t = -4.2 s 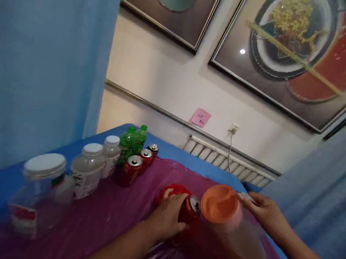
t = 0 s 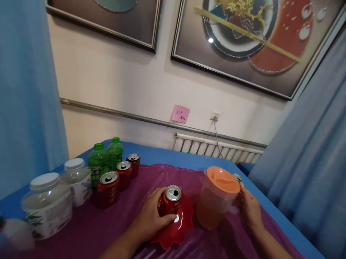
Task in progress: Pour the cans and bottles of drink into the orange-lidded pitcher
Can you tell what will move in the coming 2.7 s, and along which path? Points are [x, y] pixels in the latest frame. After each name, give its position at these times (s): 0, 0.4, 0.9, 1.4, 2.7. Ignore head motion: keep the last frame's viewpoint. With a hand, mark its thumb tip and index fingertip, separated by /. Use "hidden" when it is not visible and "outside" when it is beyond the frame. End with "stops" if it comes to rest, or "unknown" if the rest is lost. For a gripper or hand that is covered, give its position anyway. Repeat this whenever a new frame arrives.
red drink can: [171, 202] [171, 201] [171, 198] [175, 208] [187, 220]
left hand: [171, 216]/[171, 191] [173, 212]/[172, 188] [174, 210]/[170, 187] [175, 221]/[176, 194] [176, 242]/[186, 201]

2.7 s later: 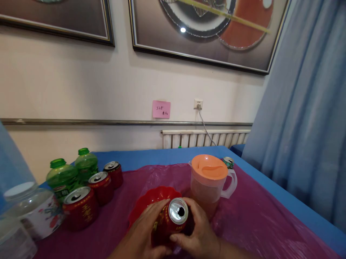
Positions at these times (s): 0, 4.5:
red drink can: [173, 223] [239, 172]
right hand: [172, 240]/[178, 204] [176, 243]/[173, 224]

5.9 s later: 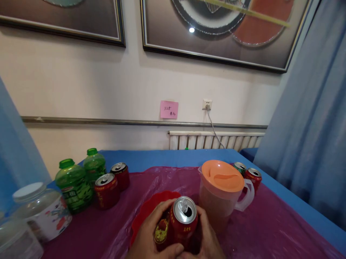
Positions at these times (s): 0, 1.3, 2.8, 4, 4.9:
clear pitcher with orange lid: [219, 196] [219, 196] [220, 202] stops
red drink can: [182, 223] [180, 228] [168, 208] [171, 217] [171, 219]
left hand: [179, 246]/[175, 201] [181, 249]/[178, 205] [169, 220]/[165, 196] [175, 239]/[170, 206] [176, 241]/[171, 208]
right hand: outside/[183, 207] [178, 252]/[180, 211] [232, 172]/[241, 187] [208, 171]/[225, 179] [207, 173]/[225, 180]

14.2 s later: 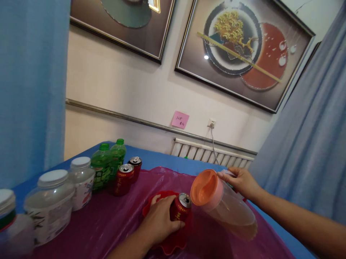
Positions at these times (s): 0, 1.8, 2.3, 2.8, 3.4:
clear pitcher with orange lid: [223, 203] hidden [207, 195] [209, 195] [214, 188]
red drink can: [181, 209] [180, 206] [176, 200] [177, 200] [177, 203]
left hand: [182, 227]/[181, 199] [180, 225]/[181, 198] [179, 211]/[176, 188] [179, 210]/[178, 189] [178, 213]/[176, 191]

